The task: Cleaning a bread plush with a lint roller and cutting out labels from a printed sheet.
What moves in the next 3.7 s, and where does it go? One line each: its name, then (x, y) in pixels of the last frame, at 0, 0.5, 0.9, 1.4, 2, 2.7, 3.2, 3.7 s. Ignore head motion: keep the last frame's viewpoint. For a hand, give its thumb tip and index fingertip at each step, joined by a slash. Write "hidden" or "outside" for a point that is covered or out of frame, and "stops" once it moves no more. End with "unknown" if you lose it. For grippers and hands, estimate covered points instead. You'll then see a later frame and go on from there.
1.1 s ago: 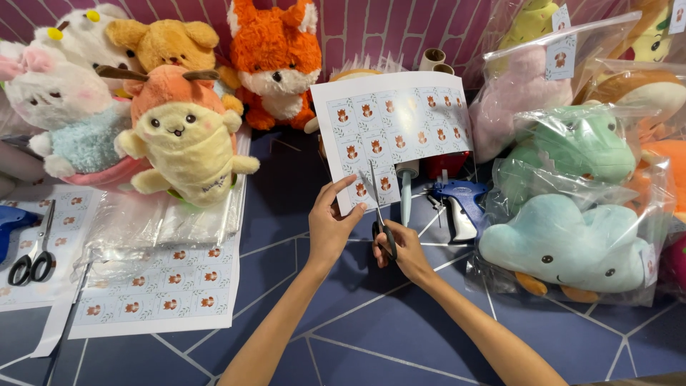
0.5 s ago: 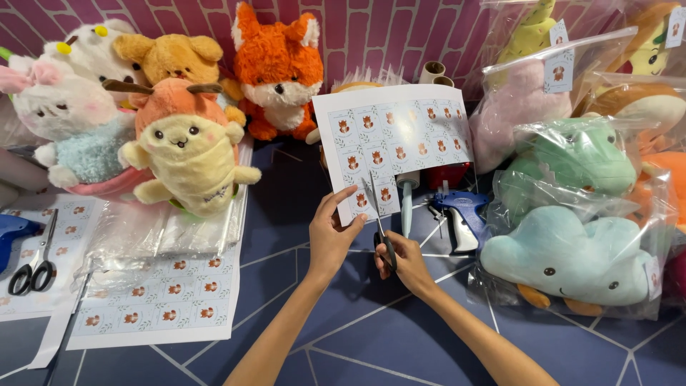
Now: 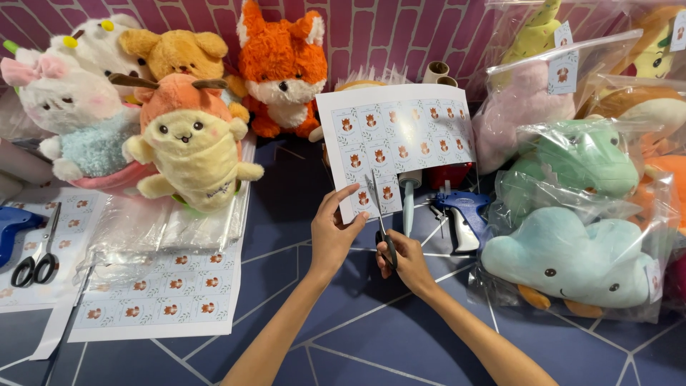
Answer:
black-handled scissors: (383, 228) (382, 228) (382, 228) (383, 228) (382, 228) (383, 227) (381, 238) (423, 221)
left hand: (365, 215)/(356, 187) (365, 214)/(356, 186) (366, 214)/(357, 186) (365, 214)/(356, 186) (365, 214)/(356, 185) (365, 214)/(356, 184) (350, 203)/(343, 173) (336, 200)/(321, 180)
right hand: (374, 242)/(381, 258) (372, 242)/(381, 259) (373, 242)/(382, 259) (373, 241)/(382, 261) (373, 242)/(384, 260) (373, 240)/(382, 259) (378, 254)/(384, 265) (439, 235)/(432, 257)

